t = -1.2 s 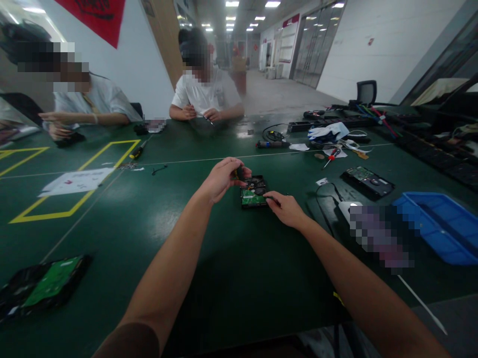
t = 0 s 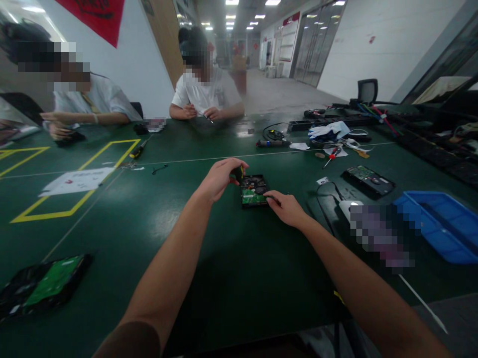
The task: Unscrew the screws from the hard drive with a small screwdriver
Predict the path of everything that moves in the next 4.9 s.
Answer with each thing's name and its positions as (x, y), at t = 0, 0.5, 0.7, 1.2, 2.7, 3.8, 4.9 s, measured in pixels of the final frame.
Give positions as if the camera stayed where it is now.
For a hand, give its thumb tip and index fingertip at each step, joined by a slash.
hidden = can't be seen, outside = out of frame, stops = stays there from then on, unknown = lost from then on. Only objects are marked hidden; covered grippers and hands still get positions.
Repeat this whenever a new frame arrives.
small black and yellow screwdriver: (241, 175) (239, 176) (239, 177) (242, 177) (250, 184) (247, 181) (248, 177)
left hand: (241, 162)/(246, 167) (241, 160)/(245, 167) (245, 163)/(248, 168) (247, 164)/(246, 167) (259, 169)/(260, 172) (255, 166)/(255, 169) (257, 166)/(257, 172)

